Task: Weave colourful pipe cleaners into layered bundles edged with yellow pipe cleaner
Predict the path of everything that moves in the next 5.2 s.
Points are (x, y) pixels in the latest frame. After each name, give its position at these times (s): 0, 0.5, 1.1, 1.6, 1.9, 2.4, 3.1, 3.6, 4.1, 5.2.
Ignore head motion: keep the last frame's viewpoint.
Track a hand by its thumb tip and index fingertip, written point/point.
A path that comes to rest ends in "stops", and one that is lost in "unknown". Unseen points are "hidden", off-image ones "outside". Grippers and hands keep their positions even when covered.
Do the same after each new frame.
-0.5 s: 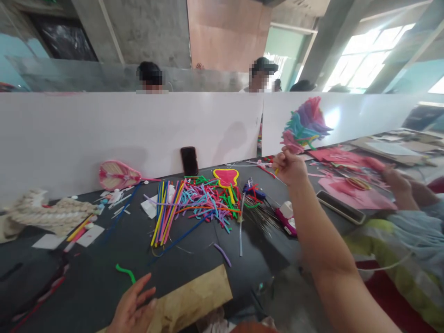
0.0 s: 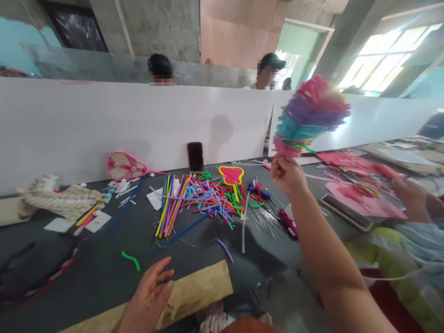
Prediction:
multicoloured woven pipe cleaner fan with yellow stem: (311, 116) (179, 228) (174, 247) (187, 270) (195, 263) (201, 269) (198, 260) (202, 260) (189, 259) (181, 248)
left hand: (169, 275)/(168, 261) (124, 269)/(161, 228) (159, 254)/(160, 238) (171, 264)/(182, 241) (181, 256)/(192, 238) (184, 238)/(184, 244) (184, 232)/(182, 237) (184, 235)/(184, 236) (174, 234)/(170, 237) (172, 227)/(171, 226)
right hand: (275, 154)/(275, 159) (213, 232)/(209, 234) (224, 246)/(217, 243) (218, 235)/(213, 233) (200, 229)/(197, 226) (210, 219)/(207, 218) (215, 219)/(209, 217) (218, 222)/(212, 216) (192, 228)/(187, 223) (206, 251)/(203, 249)

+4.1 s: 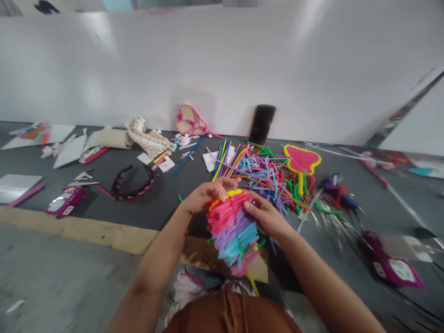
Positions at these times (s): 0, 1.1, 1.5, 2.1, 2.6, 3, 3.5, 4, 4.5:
multicoloured woven pipe cleaner fan with yellow stem: (232, 228) (226, 212) (221, 211) (230, 216) (226, 214) (225, 214) (229, 213) (230, 219) (228, 218)
left hand: (227, 203)/(222, 203) (223, 193)/(220, 190) (210, 191)/(217, 175) (235, 211)/(237, 212) (239, 203)/(240, 199) (236, 200)/(238, 195) (235, 198)/(232, 205) (241, 200)/(244, 200) (238, 196)/(239, 196)
right hand: (244, 203)/(237, 193) (252, 231)/(247, 225) (246, 232)/(241, 218) (259, 209)/(255, 204) (244, 213)/(243, 217) (257, 210)/(250, 210) (250, 218)/(241, 218) (252, 209)/(244, 197) (250, 203)/(242, 191)

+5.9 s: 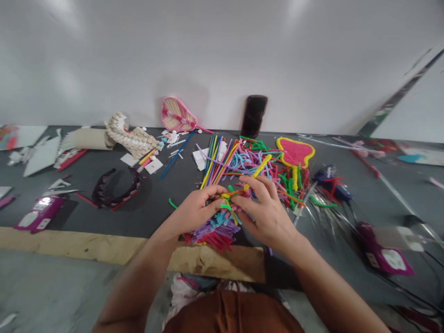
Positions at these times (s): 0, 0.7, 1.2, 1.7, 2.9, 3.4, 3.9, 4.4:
multicoloured woven pipe cleaner fan with yellow stem: (219, 227) (221, 231) (223, 235) (226, 235) (225, 230) (221, 234) stops
left hand: (227, 201)/(230, 196) (229, 209)/(233, 205) (235, 211)/(238, 206) (241, 214)/(244, 214) (226, 208)/(228, 211) (226, 206)/(228, 210) (225, 208)/(227, 202) (223, 208)/(226, 205)
right hand: (241, 205)/(231, 201) (247, 221)/(234, 222) (238, 221)/(237, 217) (249, 210)/(249, 210) (247, 219)/(235, 207) (247, 219)/(231, 218) (256, 223)/(247, 220) (247, 227)/(231, 216)

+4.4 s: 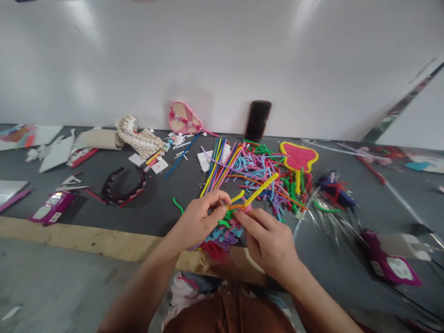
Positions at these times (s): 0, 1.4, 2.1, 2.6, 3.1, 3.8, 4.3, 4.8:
multicoloured woven pipe cleaner fan with yellow stem: (223, 233) (229, 235) (230, 237) (239, 239) (244, 235) (236, 235) (240, 237) (234, 237)
left hand: (225, 207)/(229, 205) (233, 221)/(238, 211) (232, 224)/(240, 218) (240, 224)/(246, 226) (240, 225)/(248, 224) (240, 218)/(243, 220) (240, 222)/(243, 214) (238, 213)/(236, 213)
right hand: (249, 226)/(234, 215) (246, 225)/(239, 214) (246, 224)/(243, 229) (258, 231)/(253, 233) (258, 214)/(251, 214) (260, 231)/(246, 231) (250, 215)/(245, 220) (261, 234)/(246, 223)

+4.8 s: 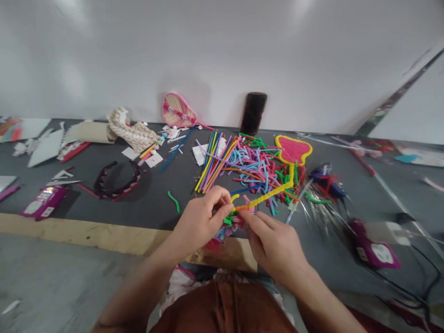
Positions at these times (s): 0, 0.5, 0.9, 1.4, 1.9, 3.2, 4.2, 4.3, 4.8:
left hand: (231, 205)/(229, 205) (233, 210)/(235, 207) (229, 211)/(234, 211) (230, 219)/(236, 206) (229, 218)/(236, 213) (228, 212)/(234, 205) (232, 216)/(236, 204) (233, 214)/(235, 203) (231, 214)/(238, 213)
right hand: (253, 224)/(238, 214) (247, 230)/(235, 209) (239, 235)/(232, 207) (243, 221)/(237, 218) (242, 222)/(240, 225) (247, 224)/(234, 212) (244, 217)/(238, 219) (245, 217)/(240, 221) (240, 224)/(232, 226)

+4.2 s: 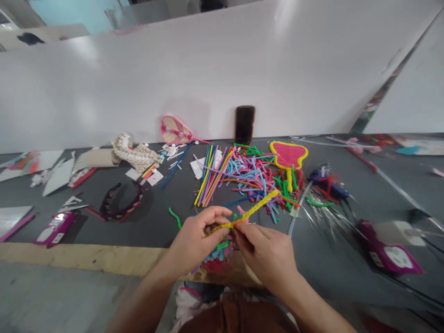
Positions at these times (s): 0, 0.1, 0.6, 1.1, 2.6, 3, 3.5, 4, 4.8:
multicoloured woven pipe cleaner fan with yellow stem: (222, 248) (222, 248) (224, 249) (224, 247) (228, 245) (234, 244) (234, 244) (231, 238) (228, 249)
left hand: (229, 229)/(232, 216) (229, 227)/(231, 215) (227, 227)/(235, 225) (230, 226)/(234, 229) (230, 227)/(237, 227) (232, 230)/(239, 232) (233, 228)/(238, 232) (230, 223)/(235, 220) (227, 227)/(233, 232)
right hand: (240, 229)/(235, 232) (241, 229)/(238, 234) (237, 237)/(230, 239) (235, 234)/(236, 232) (237, 234)/(236, 235) (244, 226)/(242, 228) (248, 230)/(237, 228) (251, 232)/(241, 224) (240, 236)/(237, 235)

